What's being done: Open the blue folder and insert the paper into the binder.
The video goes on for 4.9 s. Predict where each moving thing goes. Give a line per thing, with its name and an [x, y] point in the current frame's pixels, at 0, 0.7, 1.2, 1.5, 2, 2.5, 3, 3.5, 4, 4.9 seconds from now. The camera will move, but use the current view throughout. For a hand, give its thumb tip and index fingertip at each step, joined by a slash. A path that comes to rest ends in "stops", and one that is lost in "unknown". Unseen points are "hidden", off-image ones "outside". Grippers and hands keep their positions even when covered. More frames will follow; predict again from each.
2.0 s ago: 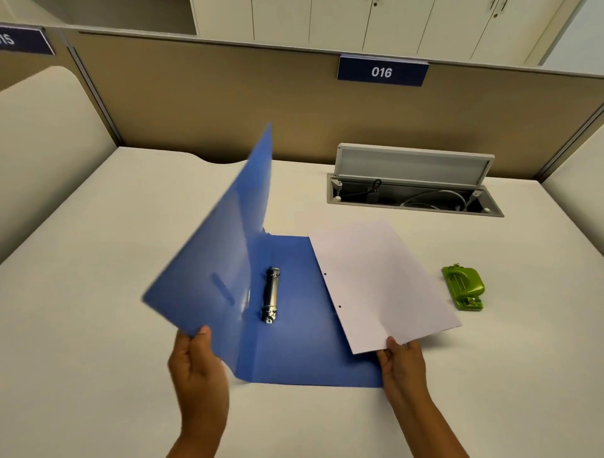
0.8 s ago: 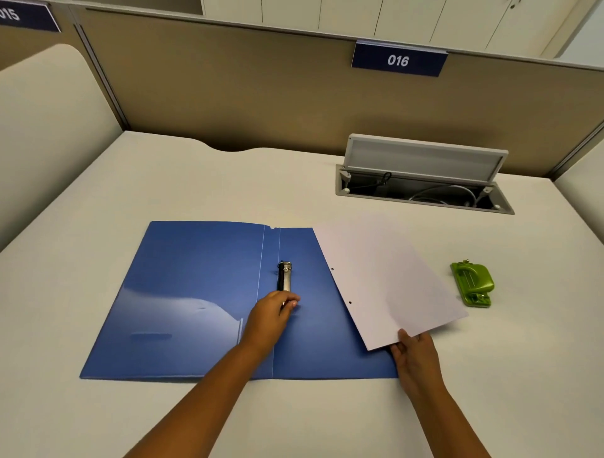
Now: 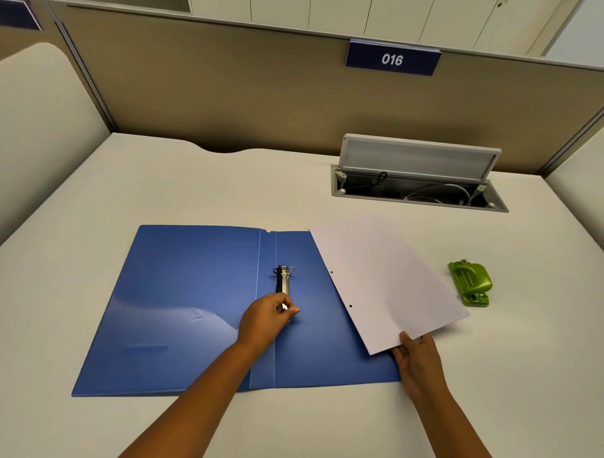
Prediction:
white hole-punched paper sheets: [384, 281] [356, 272] [348, 273] [347, 274] [346, 277] [349, 287] [342, 290] [342, 293] [342, 298] [335, 294]
left hand: [298, 305]/[293, 306] [283, 269]/[286, 275] [286, 266]/[282, 274] [287, 267]/[282, 277] [288, 270]/[285, 277] [279, 274]/[283, 277] [288, 295]/[286, 302] [287, 301]/[282, 308] [289, 304]/[281, 310] [268, 292]/[264, 286]
right hand: [401, 329]/[404, 314] [363, 325]/[373, 312] [350, 329]/[364, 314] [347, 329]/[361, 314] [344, 330]/[361, 317] [345, 337]/[362, 322] [326, 345]/[338, 338] [321, 346]/[335, 337] [318, 354]/[334, 346] [318, 313]/[319, 311]

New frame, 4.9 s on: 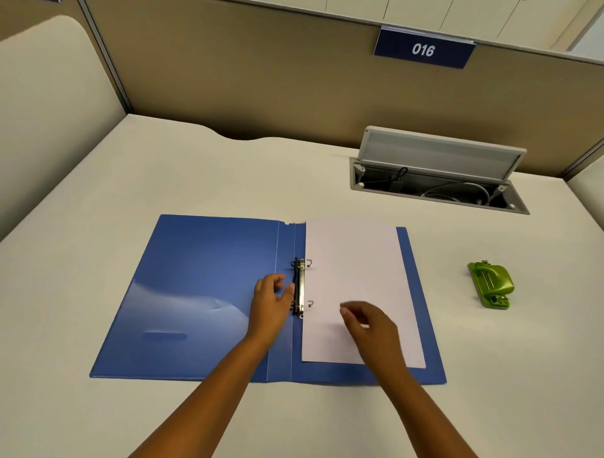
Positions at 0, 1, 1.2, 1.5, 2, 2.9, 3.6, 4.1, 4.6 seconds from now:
left hand: [288, 284]/[284, 277] [289, 280]/[290, 254] [293, 281]/[289, 252] [296, 280]/[295, 253] [291, 299]/[281, 274] [292, 320]/[290, 307] [298, 319]/[288, 286] [298, 318]/[293, 291] [301, 317]/[306, 300]
right hand: [342, 308]/[341, 306] [305, 275]/[312, 255] [309, 278]/[314, 255] [304, 273]/[311, 255] [296, 340]/[327, 292] [306, 327]/[327, 293] [306, 322]/[323, 291] [306, 322]/[323, 292] [361, 354]/[385, 327]

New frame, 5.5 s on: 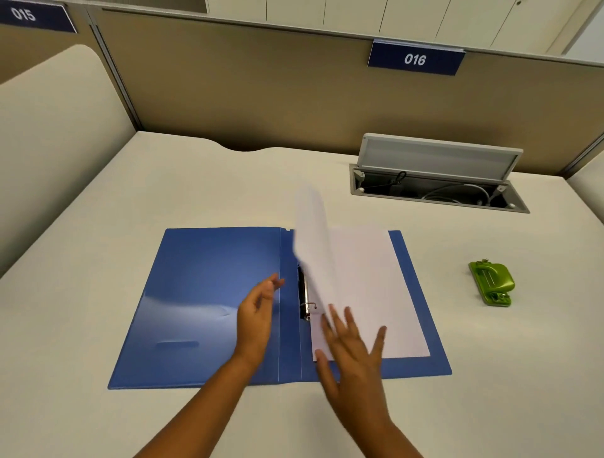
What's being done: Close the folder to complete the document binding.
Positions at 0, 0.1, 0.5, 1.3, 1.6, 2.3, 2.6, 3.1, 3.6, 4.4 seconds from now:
white hole-punched paper sheets: [344, 288] [325, 285] [313, 290] [304, 294] [304, 292] [304, 294] [304, 293] [294, 292] [299, 293] [305, 294]
left hand: [269, 285]/[277, 273] [240, 268]/[259, 270] [221, 283]/[221, 285] [206, 290]/[210, 293] [206, 290]/[209, 294] [203, 289]/[206, 289] [203, 290]/[206, 293] [189, 279]/[208, 303] [185, 278]/[206, 294] [192, 291]/[180, 271]
right hand: [316, 345]/[323, 306] [285, 359]/[284, 321] [330, 341]/[332, 320] [380, 344]/[396, 328] [416, 314]/[429, 320] [423, 325]/[428, 338] [431, 323]/[436, 330] [294, 286]/[290, 279] [187, 339]/[201, 313] [398, 338]/[427, 342]

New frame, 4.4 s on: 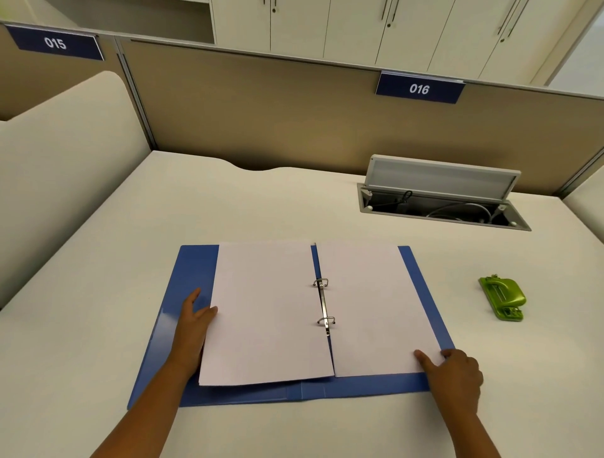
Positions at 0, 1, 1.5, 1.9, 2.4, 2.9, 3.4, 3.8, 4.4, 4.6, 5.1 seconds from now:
white hole-punched paper sheets: [323, 309] [323, 308] [322, 307] [322, 308] [321, 308] [322, 308] [323, 307] [309, 307] [266, 311] [266, 311] [283, 289]
left hand: [213, 306]/[200, 285] [211, 306]/[202, 287] [212, 307]/[205, 289] [211, 300]/[228, 303] [206, 295]/[223, 306] [215, 305]/[212, 320] [216, 305]/[218, 317] [211, 299]/[207, 294] [213, 297]/[220, 306] [215, 305]/[220, 313] [204, 302]/[227, 318]
right hand: [416, 353]/[444, 357] [438, 333]/[444, 345] [445, 332]/[448, 341] [393, 297]/[385, 292] [216, 335]/[220, 331] [406, 348]/[441, 345] [410, 346]/[426, 356] [359, 292]/[371, 296] [203, 360]/[220, 339] [210, 399]/[233, 327] [289, 334]/[286, 302]

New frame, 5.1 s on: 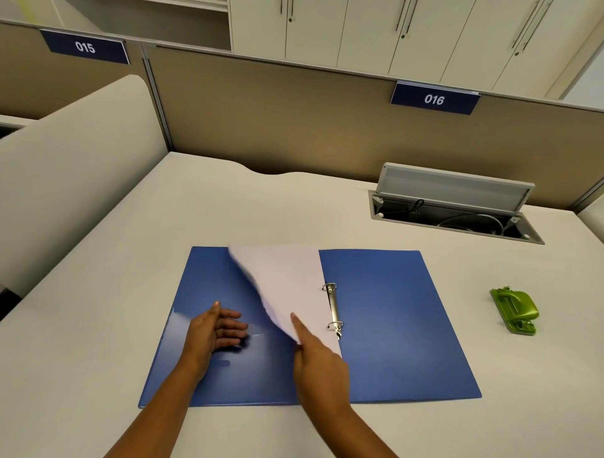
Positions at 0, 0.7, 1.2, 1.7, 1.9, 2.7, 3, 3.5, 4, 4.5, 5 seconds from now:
white hole-punched paper sheets: [295, 291] [391, 302] [395, 310] [391, 322] stops
left hand: [217, 301]/[239, 317] [232, 311]/[246, 324] stops
right hand: [300, 336]/[298, 304] [414, 350]/[409, 355] [417, 360]/[409, 364] [463, 344]/[507, 346] [400, 313]/[414, 289] [319, 308]/[338, 302] [325, 309]/[335, 310] [339, 303]/[344, 315] [340, 308]/[351, 315] [343, 310]/[354, 327] [331, 348]/[358, 320]

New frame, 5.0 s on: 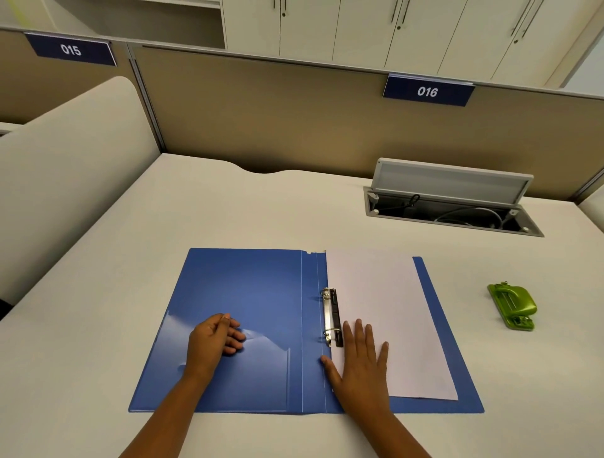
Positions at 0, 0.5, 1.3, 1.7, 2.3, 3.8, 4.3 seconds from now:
blue ring binder folder: [311, 328] [311, 328] [314, 325] [316, 323] [328, 322] [391, 324] [391, 324]
left hand: [225, 316]/[238, 329] [230, 310]/[235, 324] [190, 292]/[156, 321] [160, 278]/[178, 287] [283, 258]/[303, 250] [361, 359]/[358, 337] [367, 339]/[354, 320]
right hand: [324, 349]/[352, 319] [324, 350]/[353, 318] [323, 350]/[350, 319] [326, 355]/[355, 312] [430, 323]/[393, 295] [418, 348]/[417, 337] [418, 347]/[412, 335]

